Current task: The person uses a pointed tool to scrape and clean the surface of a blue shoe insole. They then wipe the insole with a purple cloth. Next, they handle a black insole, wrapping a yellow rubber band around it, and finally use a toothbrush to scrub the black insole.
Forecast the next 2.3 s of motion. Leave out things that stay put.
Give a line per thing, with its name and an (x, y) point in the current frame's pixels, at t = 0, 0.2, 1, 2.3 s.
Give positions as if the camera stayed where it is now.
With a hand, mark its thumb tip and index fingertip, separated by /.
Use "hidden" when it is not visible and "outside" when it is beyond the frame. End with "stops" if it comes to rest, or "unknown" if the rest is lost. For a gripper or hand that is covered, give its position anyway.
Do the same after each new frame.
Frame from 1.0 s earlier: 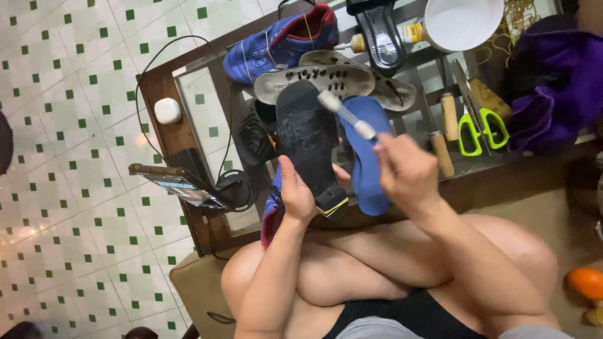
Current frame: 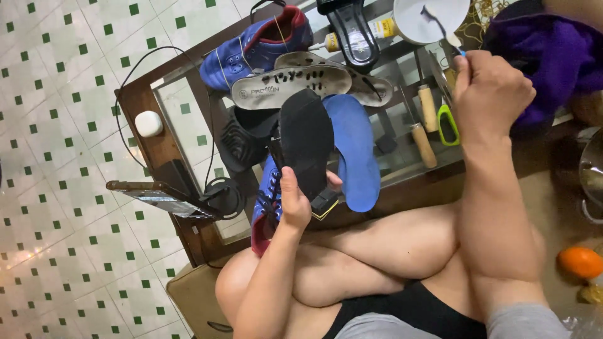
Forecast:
white and blue toothbrush: (449, 35) (448, 36) (333, 109) (309, 155)
blue sneaker with black sole and yellow rubber band: (303, 153) (315, 150) (295, 151) (290, 151)
left hand: (283, 170)/(324, 153) (283, 170)/(327, 160) (260, 161)/(321, 164) (250, 162)/(304, 155)
right hand: (467, 57)/(469, 60) (469, 59)/(471, 55) (357, 138)/(357, 136) (340, 162)/(341, 161)

